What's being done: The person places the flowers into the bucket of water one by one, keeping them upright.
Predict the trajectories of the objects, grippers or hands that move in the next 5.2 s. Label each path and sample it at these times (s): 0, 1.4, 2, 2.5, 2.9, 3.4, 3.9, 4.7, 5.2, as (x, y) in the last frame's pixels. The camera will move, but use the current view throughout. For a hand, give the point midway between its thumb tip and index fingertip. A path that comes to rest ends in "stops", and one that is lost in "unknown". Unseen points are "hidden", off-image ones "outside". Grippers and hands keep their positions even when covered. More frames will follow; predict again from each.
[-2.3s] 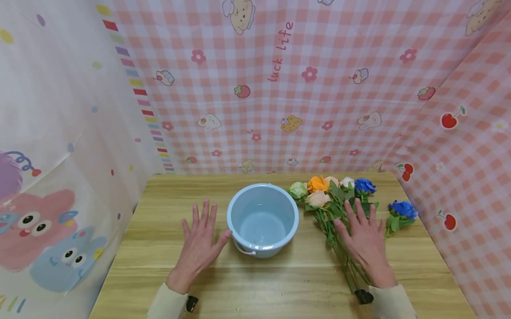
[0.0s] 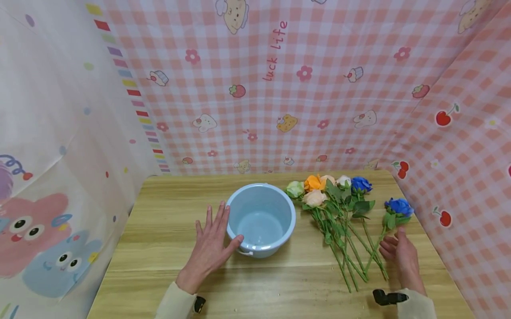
blue rose with broad leaves: (398, 208) (425, 189) (431, 177) (434, 167) (433, 157) (422, 143) (393, 135) (352, 121) (320, 120)
right hand: (391, 227) (383, 221) (388, 212) (387, 204) (384, 198) (373, 192) (347, 187) (315, 180) (296, 178)

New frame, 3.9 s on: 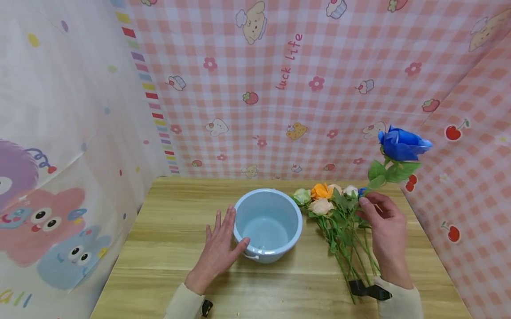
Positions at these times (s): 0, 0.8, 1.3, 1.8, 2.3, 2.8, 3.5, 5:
blue rose with broad leaves: (403, 146) (363, 131) (332, 129) (300, 140) (282, 153) (266, 163) (250, 167) (241, 178)
right hand: (355, 195) (324, 187) (305, 184) (287, 192) (275, 201) (267, 206) (258, 209) (254, 212)

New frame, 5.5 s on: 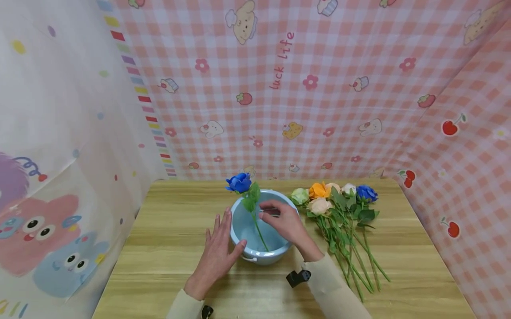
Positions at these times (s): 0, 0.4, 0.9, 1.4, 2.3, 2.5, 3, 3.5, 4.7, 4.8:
white rose: (349, 190) (349, 190) (349, 190) (349, 190) (349, 190) (349, 190) (349, 190) (349, 189) (359, 166) (360, 162)
right hand: (258, 208) (275, 201) (303, 198) (331, 204) (348, 219) (349, 222) (348, 229) (346, 231) (356, 220) (357, 217)

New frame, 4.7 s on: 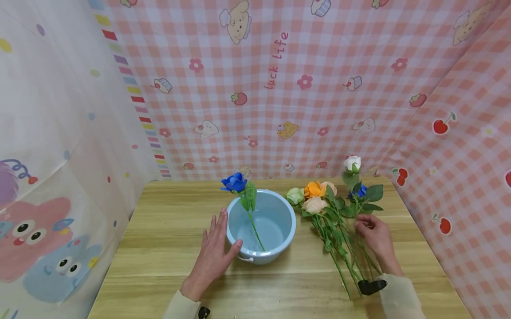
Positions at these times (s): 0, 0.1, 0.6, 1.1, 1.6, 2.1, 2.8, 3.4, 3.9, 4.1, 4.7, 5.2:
white rose: (353, 165) (354, 161) (357, 145) (355, 131) (345, 119) (335, 114) (322, 111) (301, 112) (279, 127) (269, 133) (244, 150) (235, 156)
right hand: (351, 218) (352, 215) (348, 205) (338, 198) (327, 191) (317, 189) (303, 189) (289, 190) (277, 196) (272, 198) (263, 207) (258, 210)

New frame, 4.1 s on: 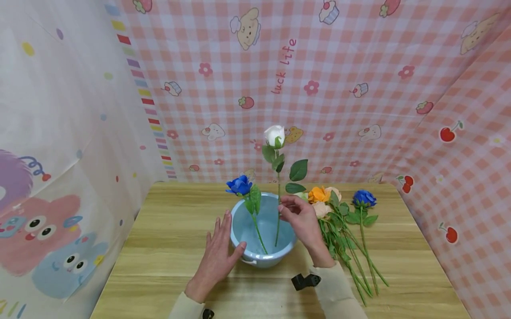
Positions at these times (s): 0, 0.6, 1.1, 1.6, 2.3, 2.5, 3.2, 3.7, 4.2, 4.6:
white rose: (275, 136) (249, 153) (241, 159) (240, 164) stops
right hand: (277, 201) (267, 210) (263, 212) (260, 217) (264, 206) (271, 203) (314, 202) (345, 210) (366, 217) (365, 224)

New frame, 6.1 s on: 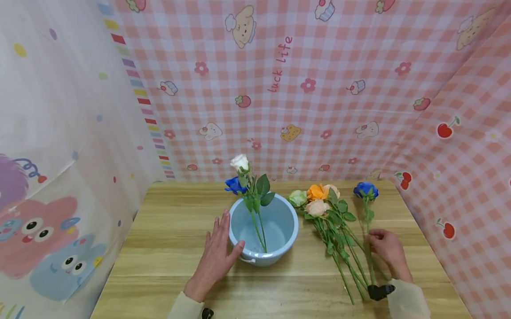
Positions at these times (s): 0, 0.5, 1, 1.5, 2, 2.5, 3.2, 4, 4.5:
blue rose with small leaves: (366, 191) (375, 173) (379, 159) (377, 146) (365, 130) (340, 119) (309, 122) (285, 143) (282, 150)
right hand: (363, 230) (364, 221) (360, 211) (351, 202) (340, 193) (318, 188) (292, 191) (277, 204) (272, 207)

